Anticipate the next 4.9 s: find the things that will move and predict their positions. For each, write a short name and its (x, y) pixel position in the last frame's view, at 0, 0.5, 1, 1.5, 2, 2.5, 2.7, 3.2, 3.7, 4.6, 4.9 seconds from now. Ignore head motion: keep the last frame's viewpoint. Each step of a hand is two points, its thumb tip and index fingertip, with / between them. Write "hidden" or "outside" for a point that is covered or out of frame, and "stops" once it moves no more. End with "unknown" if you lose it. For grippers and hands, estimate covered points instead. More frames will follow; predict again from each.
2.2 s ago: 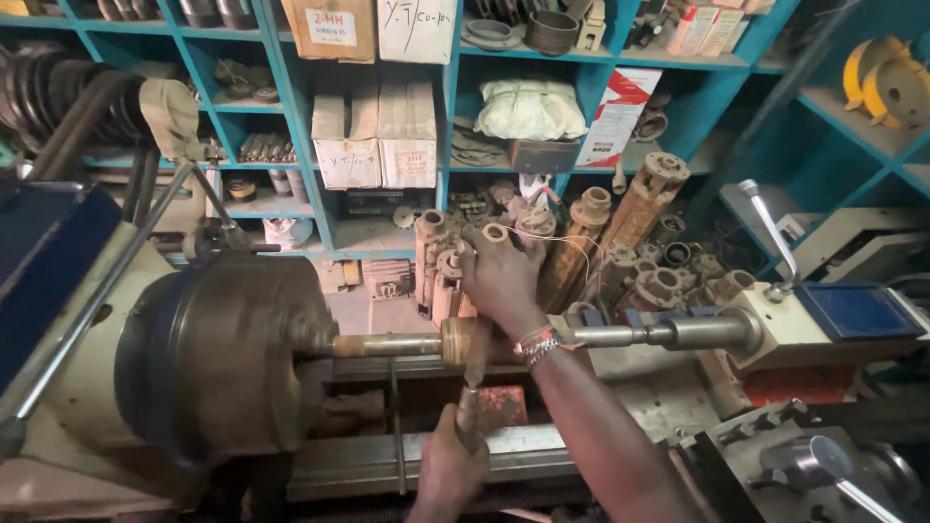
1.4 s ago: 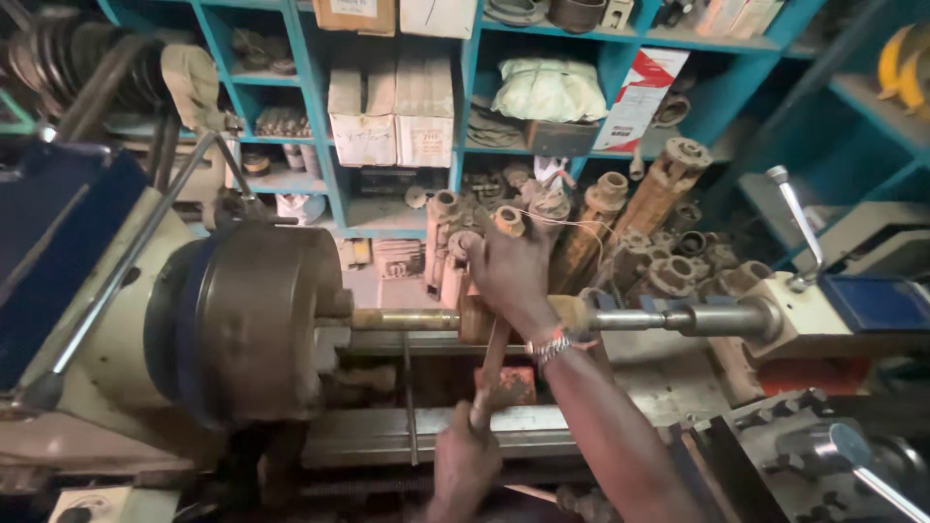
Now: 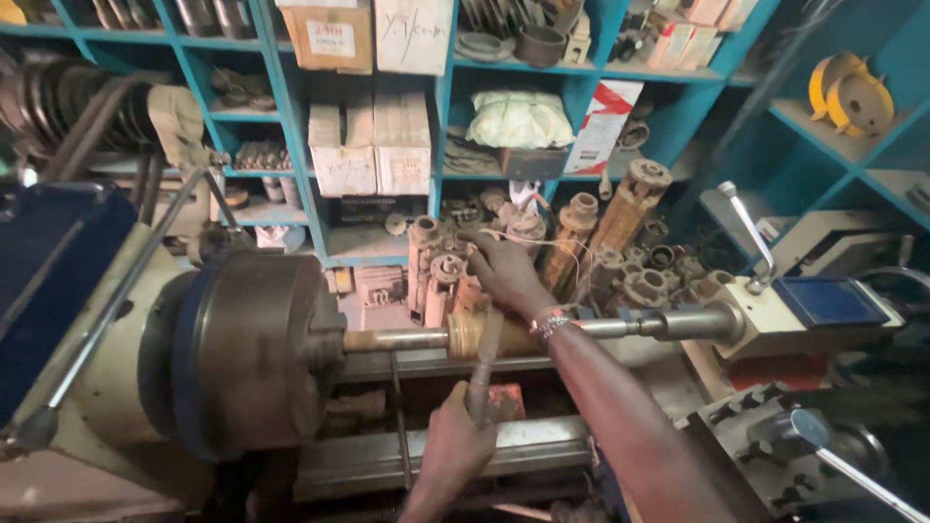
flat metal file with handle: (488, 343) (477, 330) (477, 325) (475, 325) (486, 326) (497, 346) (496, 345) (496, 339) (495, 330) (513, 335) (515, 330)
left hand: (489, 421)/(474, 403) (476, 410)/(454, 387) (484, 401)/(458, 386) (478, 406)/(454, 388) (479, 403)/(469, 391) (492, 421)/(476, 400) (490, 422)/(475, 403) (478, 418)/(469, 399) (489, 398)/(474, 388) (491, 405)/(484, 389) (503, 403)/(489, 392)
right hand: (469, 255)/(460, 237) (474, 234)/(476, 220) (470, 230)/(472, 218) (471, 226)/(476, 217) (480, 235)/(484, 220) (487, 247)/(489, 230) (495, 252)/(500, 238) (495, 246)/(499, 235) (500, 236)/(499, 221) (521, 247)/(527, 230) (515, 232)/(515, 212)

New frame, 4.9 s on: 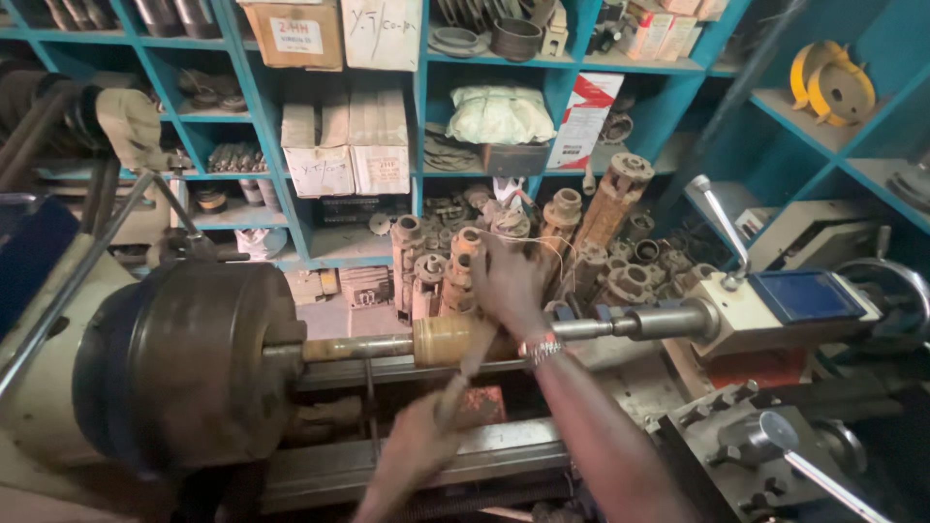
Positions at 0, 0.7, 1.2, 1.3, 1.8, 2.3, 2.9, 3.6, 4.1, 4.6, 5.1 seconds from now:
flat metal file with handle: (475, 353) (480, 367) (487, 375) (489, 373) (470, 362) (471, 360) (470, 355) (456, 378) (456, 361) (449, 343) (451, 347)
left hand: (463, 430)/(451, 418) (471, 447)/(460, 429) (474, 456)/(478, 423) (480, 447)/(470, 426) (473, 437)/(455, 415) (464, 444)/(456, 426) (464, 450)/(457, 424) (458, 456)/(447, 432) (454, 446)/(445, 425) (427, 439)/(424, 418) (415, 437)/(416, 423)
right hand: (474, 253)/(475, 232) (469, 272)/(474, 250) (476, 251)/(470, 263) (470, 259)/(478, 265) (450, 256)/(455, 227) (458, 255)/(462, 235) (453, 247)/(462, 228) (433, 271)/(438, 245) (438, 250)/(447, 232) (452, 246)/(457, 231) (465, 242)/(468, 226)

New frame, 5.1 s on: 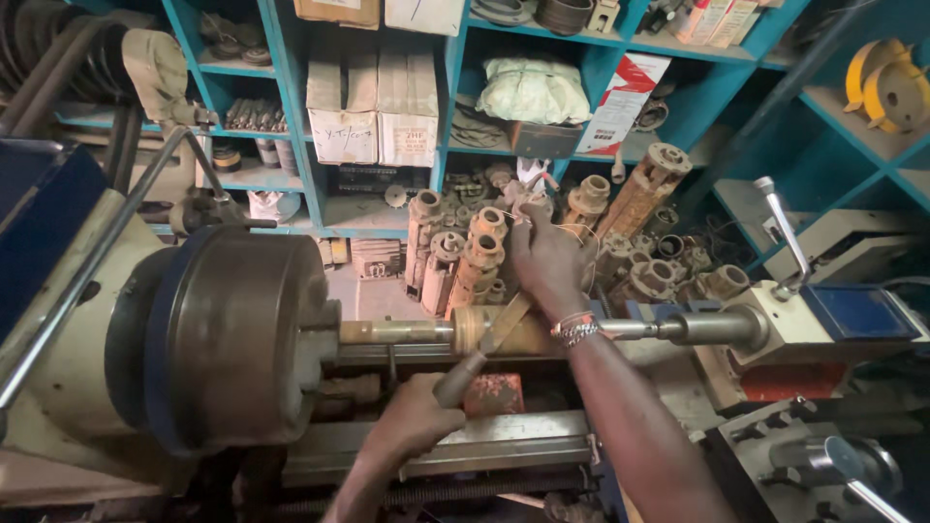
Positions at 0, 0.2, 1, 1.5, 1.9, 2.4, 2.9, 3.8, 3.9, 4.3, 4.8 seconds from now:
flat metal file with handle: (497, 331) (496, 351) (479, 363) (476, 341) (462, 345) (503, 351) (532, 356) (538, 343) (539, 327) (534, 342) (534, 335)
left hand: (454, 420)/(453, 404) (465, 440)/(457, 414) (461, 442)/(450, 408) (472, 436)/(466, 417) (469, 428)/(461, 406) (498, 431)/(485, 411) (518, 422)/(507, 394) (515, 418)/(501, 396) (512, 418)/(502, 401) (505, 427)/(496, 404) (503, 423)/(497, 400)
right hand: (522, 222)/(524, 204) (508, 248)/(515, 221) (470, 244)/(478, 214) (458, 230)/(469, 200) (444, 223)/(455, 192) (491, 235)/(500, 208) (531, 243)/(541, 215) (547, 235)/(557, 207) (551, 223)/(560, 202) (550, 234)/(558, 206) (553, 223)/(563, 201)

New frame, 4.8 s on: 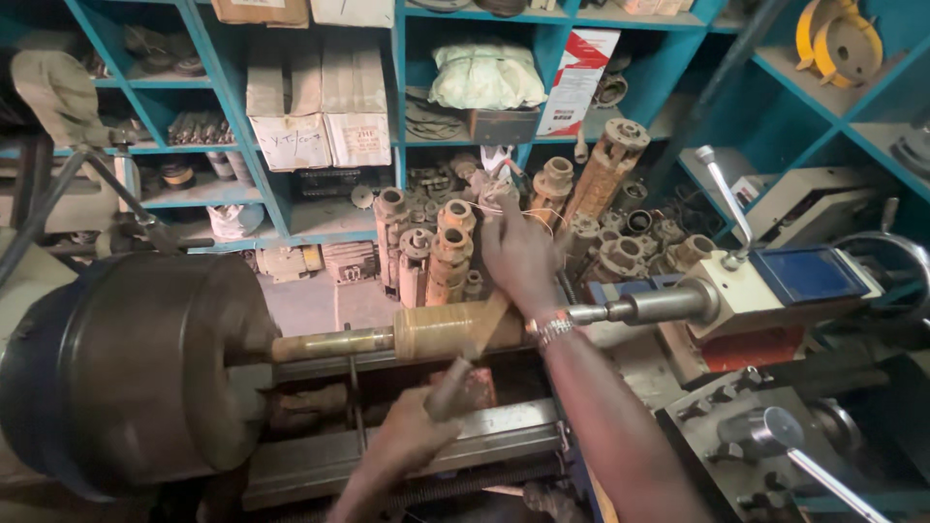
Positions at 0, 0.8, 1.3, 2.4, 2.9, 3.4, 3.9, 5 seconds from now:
flat metal file with handle: (480, 337) (481, 349) (475, 339) (493, 353) (516, 351) (528, 330) (505, 343) (508, 356)
left hand: (454, 431)/(451, 405) (460, 440)/(452, 419) (461, 433)/(449, 413) (460, 444)/(453, 428) (481, 431)/(475, 411) (505, 419)/(494, 409) (500, 411)/(469, 393) (480, 420)/(459, 414)
right hand: (488, 219)/(498, 194) (486, 239)/(493, 204) (482, 224)/(493, 197) (518, 242)/(524, 220) (545, 235)/(553, 212) (553, 211)/(548, 211) (522, 209)/(527, 209) (537, 229)/(528, 215)

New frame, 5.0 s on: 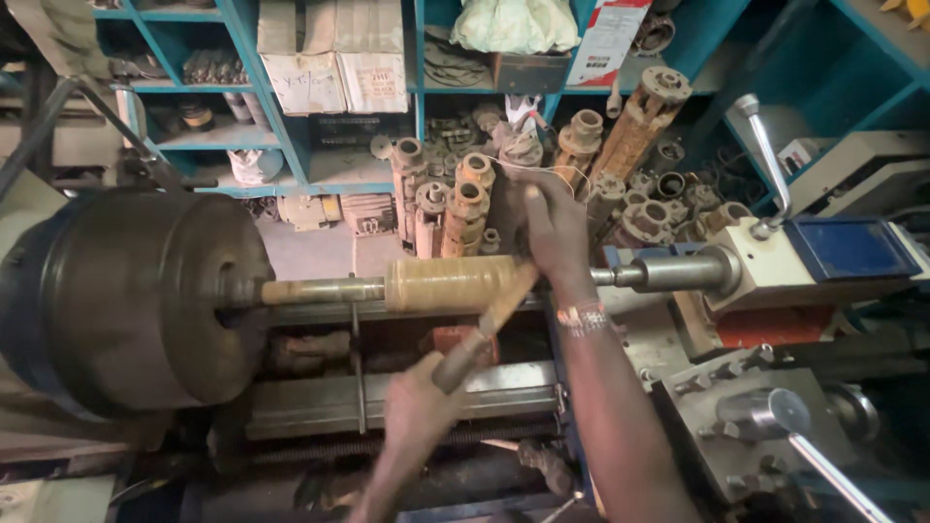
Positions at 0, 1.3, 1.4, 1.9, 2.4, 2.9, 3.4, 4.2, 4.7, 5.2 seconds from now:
flat metal file with handle: (496, 315) (500, 293) (497, 294) (496, 303) (502, 281) (520, 292) (498, 292) (493, 301) (482, 301) (480, 291)
left hand: (466, 378)/(445, 371) (473, 363)/(448, 349) (468, 365)/(441, 339) (472, 366)/(446, 356) (467, 371)/(447, 352) (476, 363)/(465, 345) (467, 370)/(451, 364) (458, 372)/(439, 358) (452, 370)/(429, 356) (447, 372)/(427, 361)
right hand: (533, 183)/(525, 168) (542, 153)/(517, 158) (541, 158)/(517, 166) (542, 163)/(521, 168) (547, 165)/(540, 164) (573, 166)/(569, 155) (551, 164)/(523, 175) (545, 173)/(521, 182) (535, 167)/(517, 178) (538, 175)/(520, 181)

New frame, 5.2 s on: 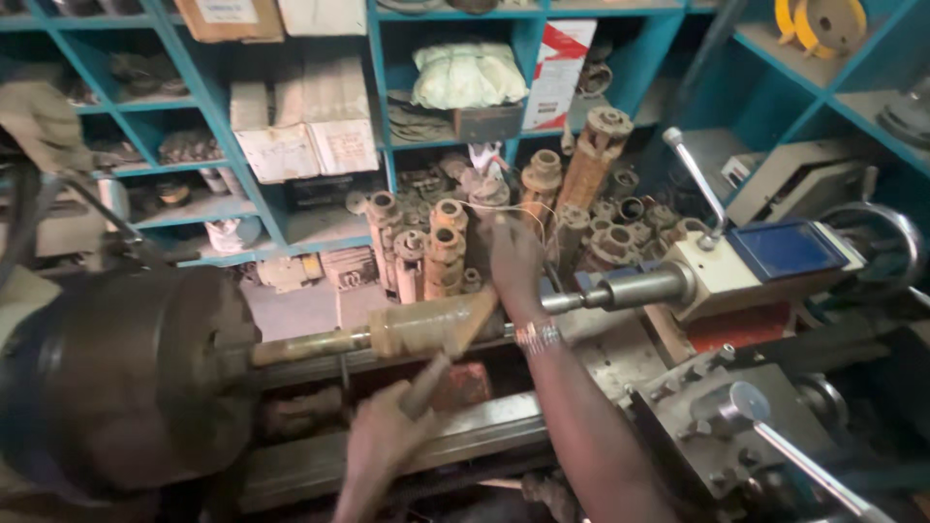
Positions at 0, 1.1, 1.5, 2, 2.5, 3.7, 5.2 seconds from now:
flat metal file with handle: (462, 336) (448, 344) (465, 358) (488, 336) (488, 343) (504, 323) (507, 337)
left hand: (438, 418)/(419, 408) (423, 427)/(402, 417) (442, 427)/(424, 416) (463, 420)/(438, 408) (467, 420)/(445, 416) (532, 413)/(516, 403) (527, 428)/(508, 414)
right hand: (503, 224)/(489, 231) (478, 231)/(475, 234) (484, 234)/(477, 231) (526, 231)/(513, 236) (528, 226)/(511, 233) (470, 209)/(481, 206) (468, 235)/(474, 235)

